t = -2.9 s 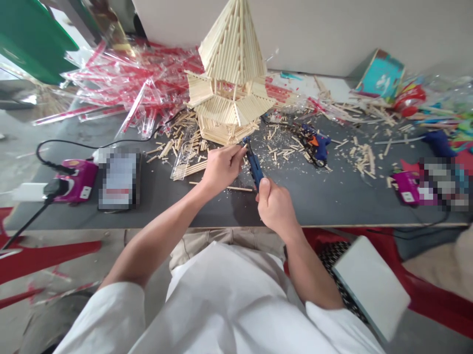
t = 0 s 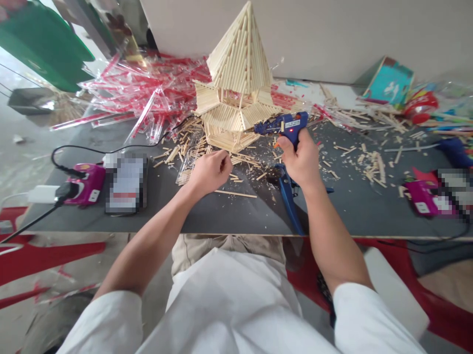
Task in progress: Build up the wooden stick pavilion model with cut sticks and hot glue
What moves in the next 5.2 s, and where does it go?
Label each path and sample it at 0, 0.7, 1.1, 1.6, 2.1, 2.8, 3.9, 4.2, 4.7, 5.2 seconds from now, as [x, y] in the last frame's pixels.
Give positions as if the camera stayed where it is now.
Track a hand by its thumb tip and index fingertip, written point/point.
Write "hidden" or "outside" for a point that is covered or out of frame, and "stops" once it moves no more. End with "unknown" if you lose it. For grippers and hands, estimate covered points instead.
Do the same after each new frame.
blue hot glue gun with orange trigger: [289, 126] [288, 124] [288, 125] [292, 129] [296, 127] [293, 128] [292, 127] [294, 126] [303, 127] [310, 137]
left hand: [227, 161]/[222, 169] [228, 161]/[223, 170] [227, 161]/[223, 170] [228, 162]/[223, 170] [229, 162]/[224, 170] [228, 162]/[223, 171] [229, 162]/[225, 171] [229, 162]/[225, 171] [230, 160]/[227, 169] [236, 157]/[240, 164]
right hand: [279, 137]/[283, 133] [281, 137]/[283, 130] [279, 138]/[282, 134] [283, 142]/[286, 134] [279, 142]/[291, 136] [280, 143]/[287, 134] [280, 141]/[286, 134] [280, 140]/[290, 134] [281, 142]/[305, 124] unknown

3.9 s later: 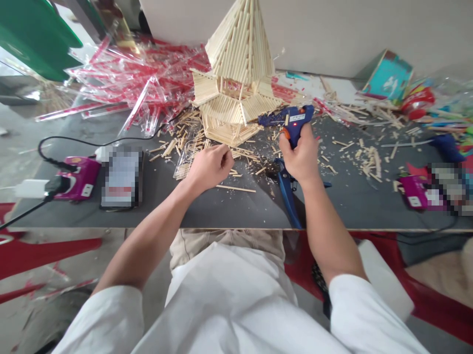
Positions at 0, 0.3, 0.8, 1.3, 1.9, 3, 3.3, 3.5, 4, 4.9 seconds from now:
blue hot glue gun with orange trigger: [293, 120] [295, 119] [304, 120] [312, 131] [319, 142] stops
short cut wooden stick: hidden hidden hidden [238, 150] [240, 153] [254, 135] [251, 122] [249, 123] stops
left hand: [228, 156]/[224, 165] [228, 155]/[224, 165] [229, 154]/[226, 163] [235, 150]/[240, 157] [242, 156]/[236, 168] [239, 155]/[238, 152] [233, 155]/[236, 155] [233, 157]/[237, 157] [233, 159]/[237, 159] [234, 161]/[237, 161]
right hand: [280, 135]/[287, 127] [281, 134]/[290, 127] [281, 135]/[306, 117] unknown

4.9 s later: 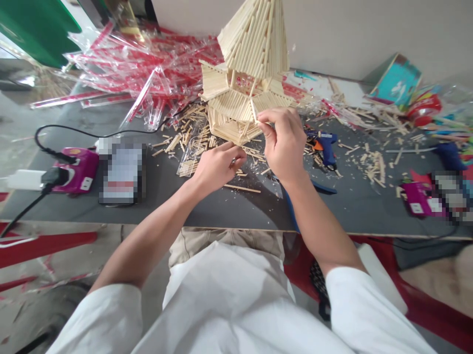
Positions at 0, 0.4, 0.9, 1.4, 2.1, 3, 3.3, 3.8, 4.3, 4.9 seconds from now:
left hand: [241, 159]/[244, 159] [240, 160]/[244, 160] [241, 155]/[244, 152] [249, 151]/[252, 116] [244, 150]/[254, 127] [244, 154]/[252, 122] [248, 154]/[253, 123] [251, 153]/[254, 121] [250, 152]/[255, 121] [246, 153]/[246, 120]
right hand: [263, 128]/[254, 121] [262, 130]/[255, 121] [260, 133]/[260, 114] [264, 132]/[263, 118] [264, 132]/[262, 119] [268, 129]/[259, 120] [267, 128]/[257, 120] [265, 128]/[256, 121] [265, 129]/[258, 122] [267, 129]/[265, 122]

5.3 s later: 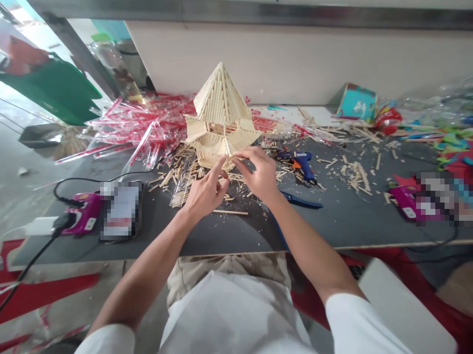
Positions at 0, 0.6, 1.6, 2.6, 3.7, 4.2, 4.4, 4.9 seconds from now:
right hand: [237, 160]/[233, 157] [235, 162]/[232, 155] [231, 158]/[226, 156] [238, 164]/[241, 152] [239, 166]/[235, 152] stops

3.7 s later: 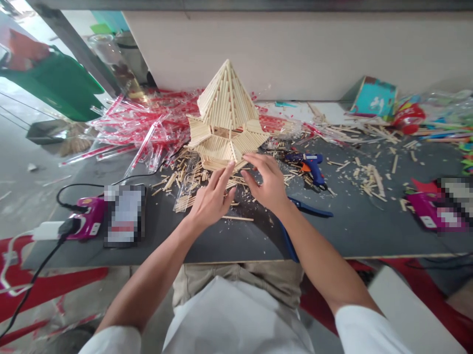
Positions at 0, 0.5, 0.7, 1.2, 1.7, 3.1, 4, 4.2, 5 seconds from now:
left hand: [234, 189]/[233, 160] [232, 187]/[232, 160] [231, 187]/[231, 160] [232, 189]/[233, 161] [234, 189]/[229, 162] [227, 151]/[223, 155] [231, 161]/[223, 155] [233, 167]/[226, 150] [239, 179]/[234, 148]
right hand: [246, 173]/[242, 158] [246, 173]/[241, 158] [245, 174]/[241, 158] [246, 174]/[241, 159] [246, 173]/[241, 160] [248, 147]/[248, 156] [246, 154]/[246, 153] [248, 159]/[246, 153] [249, 165]/[249, 162]

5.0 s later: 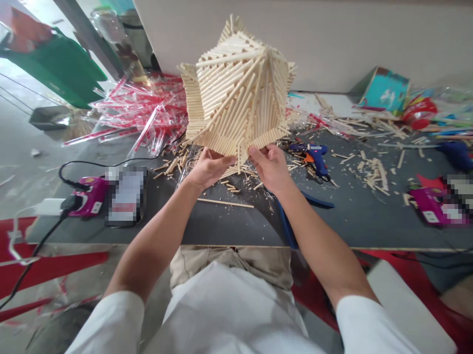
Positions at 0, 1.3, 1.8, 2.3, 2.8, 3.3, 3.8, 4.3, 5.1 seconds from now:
wooden stick pavilion model: [236, 98] [234, 110] [227, 110] [218, 112] [217, 113] [218, 113] [213, 112] [225, 109] [236, 113]
left hand: [241, 160]/[237, 130] [242, 158]/[234, 138] [246, 160]/[237, 140] [246, 157]/[236, 148] [246, 157]/[235, 150] [246, 156]/[235, 147] [241, 153]/[231, 151] [226, 139]/[226, 147] [233, 150]/[231, 155]
right hand: [252, 147]/[252, 145] [255, 166]/[258, 165] [250, 165]/[253, 164] [252, 157]/[255, 161] [252, 157]/[256, 163] [252, 156]/[255, 162] [266, 153]/[266, 149] [262, 149]/[259, 146] [253, 167]/[252, 165]

